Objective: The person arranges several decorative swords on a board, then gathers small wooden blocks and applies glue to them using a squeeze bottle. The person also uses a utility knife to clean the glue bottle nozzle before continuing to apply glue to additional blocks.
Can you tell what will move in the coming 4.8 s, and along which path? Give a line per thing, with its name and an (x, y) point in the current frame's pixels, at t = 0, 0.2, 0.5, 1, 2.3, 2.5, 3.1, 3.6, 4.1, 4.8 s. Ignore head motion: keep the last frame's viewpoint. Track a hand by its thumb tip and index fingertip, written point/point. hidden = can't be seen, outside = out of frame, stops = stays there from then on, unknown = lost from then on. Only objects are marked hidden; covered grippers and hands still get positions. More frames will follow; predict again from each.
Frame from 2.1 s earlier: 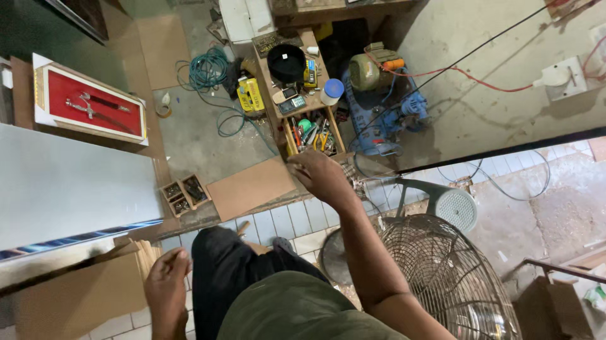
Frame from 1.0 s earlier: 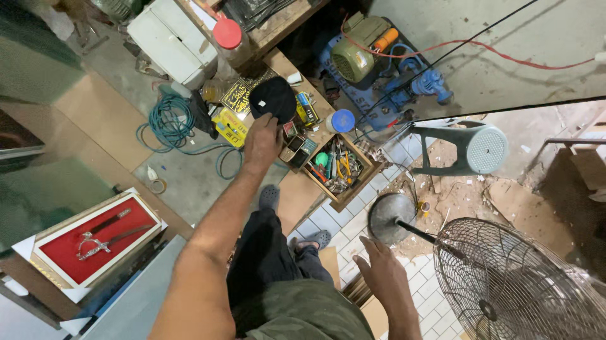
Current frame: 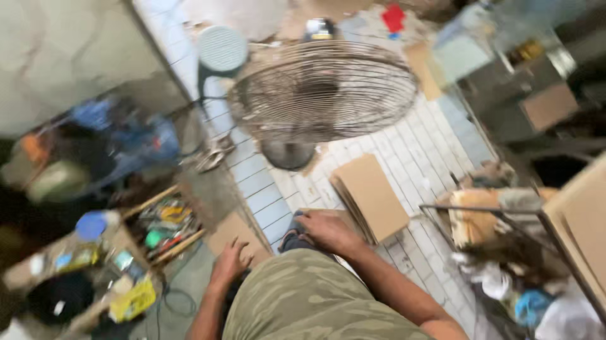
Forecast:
left hand: (253, 255)/(248, 239) (289, 222)/(287, 210) (377, 173)/(381, 167) (490, 118)/(487, 116) (472, 10)/(466, 10) outside/(428, 4) outside outside outside outside
right hand: (302, 237)/(298, 220) (351, 210)/(351, 195) (402, 218)/(410, 208) (460, 256)/(463, 253) (574, 11)/(587, 17) outside outside outside outside outside

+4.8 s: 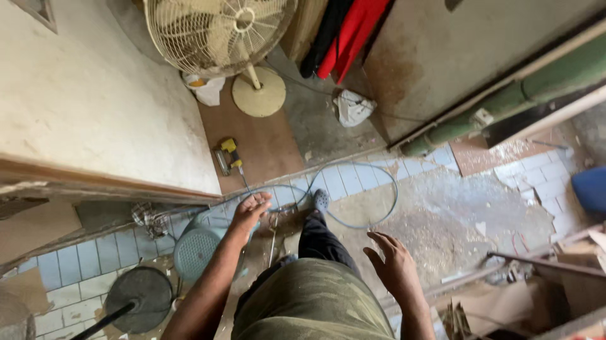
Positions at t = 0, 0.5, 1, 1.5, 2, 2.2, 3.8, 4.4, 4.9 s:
left hand: (269, 202)/(270, 194) (256, 118)/(254, 111) outside outside outside outside outside unknown
right hand: (366, 250)/(370, 234) (379, 115)/(380, 101) (305, 16)/(305, 2) outside (324, 37)/(329, 27) (320, 32)/(325, 22) outside outside outside

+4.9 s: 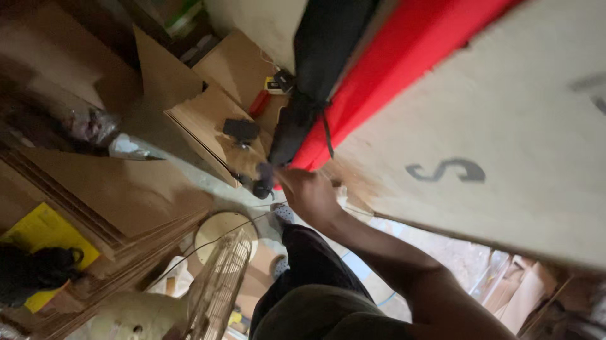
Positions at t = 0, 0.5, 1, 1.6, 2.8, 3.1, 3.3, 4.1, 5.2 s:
yellowish glue squeeze bottle with purple nozzle: (275, 178) outside outside outside outside outside outside outside outside
left hand: (232, 319)/(184, 303) outside outside outside outside outside outside outside outside
right hand: (284, 185)/(278, 172) outside outside outside outside outside outside outside outside

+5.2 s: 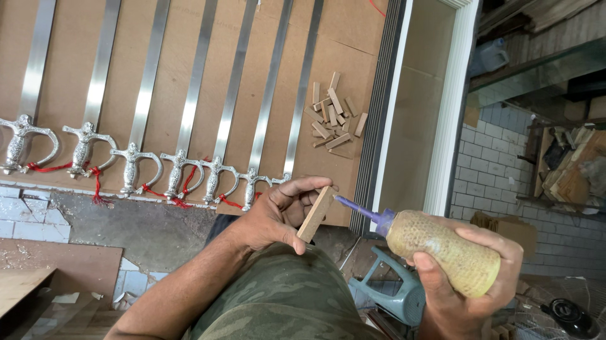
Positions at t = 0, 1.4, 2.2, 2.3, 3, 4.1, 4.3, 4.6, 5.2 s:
yellowish glue squeeze bottle with purple nozzle: (436, 249) (428, 281) (412, 298) (425, 287) (450, 266) (466, 316) (475, 299) (450, 313) (437, 308)
small wooden block: (316, 214) (317, 221) (315, 221) (315, 222) (317, 231) (327, 237) (327, 239) (328, 229) (327, 221)
left hand: (298, 249)/(325, 181) (295, 255)/(330, 188) (294, 255)/(328, 188) (293, 257)/(329, 190) (295, 269)/(330, 197) (304, 277)/(343, 205) (305, 278)/(344, 207) (307, 269)/(343, 198) (307, 261)/(339, 188)
right hand: (417, 255)/(465, 230) (412, 279)/(459, 261) (395, 286)/(439, 264) (408, 279)/(455, 263) (429, 285)/(471, 246) (433, 289)/(454, 271) (458, 280)/(513, 279) (439, 289)/(489, 280) (423, 287)/(474, 269)

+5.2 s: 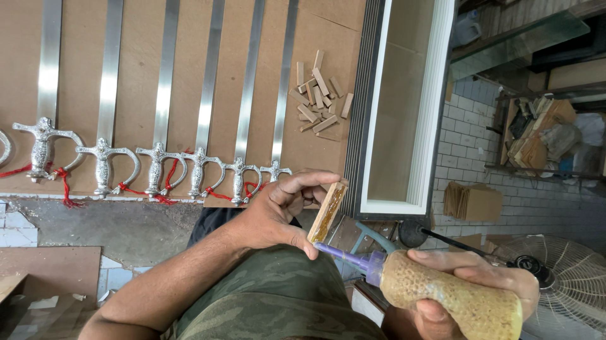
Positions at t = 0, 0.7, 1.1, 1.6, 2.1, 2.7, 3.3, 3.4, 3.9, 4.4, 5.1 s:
yellowish glue squeeze bottle with purple nozzle: (443, 293) (458, 292) (472, 276) (445, 197) (371, 204) (358, 212) (358, 242) (369, 249) (390, 251) (372, 244) (324, 246)
small wooden block: (327, 213) (328, 228) (332, 233) (295, 171) (281, 148) stops
left hand: (310, 257)/(336, 178) (306, 270)/(340, 194) (309, 272)/(344, 199) (291, 204)/(293, 144) (273, 169)/(282, 133) (354, 206)/(356, 166) (372, 253)/(377, 225) (382, 258)/(386, 229) (400, 257)/(404, 229) (383, 245)/(389, 219) (339, 253)/(348, 223)
right hand: (430, 275)/(476, 252) (452, 285)/(495, 257) (459, 272)/(505, 260) (464, 208)/(446, 191) (388, 219)/(373, 192) (378, 223)/(356, 205) (403, 233)/(412, 223) (413, 238)/(424, 229) (438, 238)/(446, 233) (422, 211)/(414, 207) (382, 237)/(373, 230)

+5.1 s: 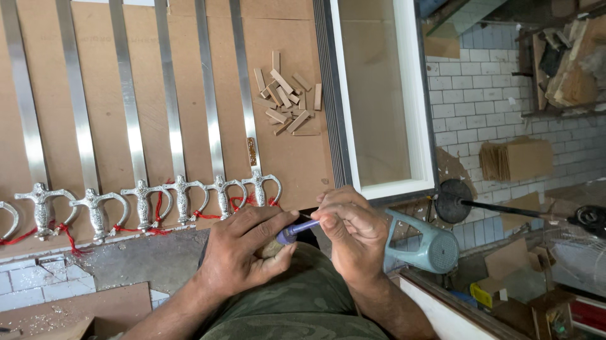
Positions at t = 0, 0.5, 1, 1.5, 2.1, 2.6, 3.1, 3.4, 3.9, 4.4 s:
yellowish glue squeeze bottle with purple nozzle: (272, 244) (272, 237) (267, 245) (260, 261) (259, 265) (257, 273) (260, 254) (276, 265) (274, 283) (285, 263)
left hand: (292, 248)/(292, 214) (288, 237)/(290, 212) (280, 245)/(284, 219) (272, 267)/(281, 239) (271, 273)/(279, 245) (273, 271)/(278, 250) (266, 259)/(290, 247) (285, 279)/(299, 255) (287, 291)/(306, 259) (293, 284)/(316, 255)
right hand: (325, 221)/(318, 216) (352, 198)/(335, 214) (331, 236)/(338, 229) (329, 252)/(331, 245) (340, 248)/(339, 253) (336, 283)/(341, 268) (338, 267)/(341, 260) (340, 270)/(343, 267) (346, 277)/(353, 262) (349, 269)/(351, 261)

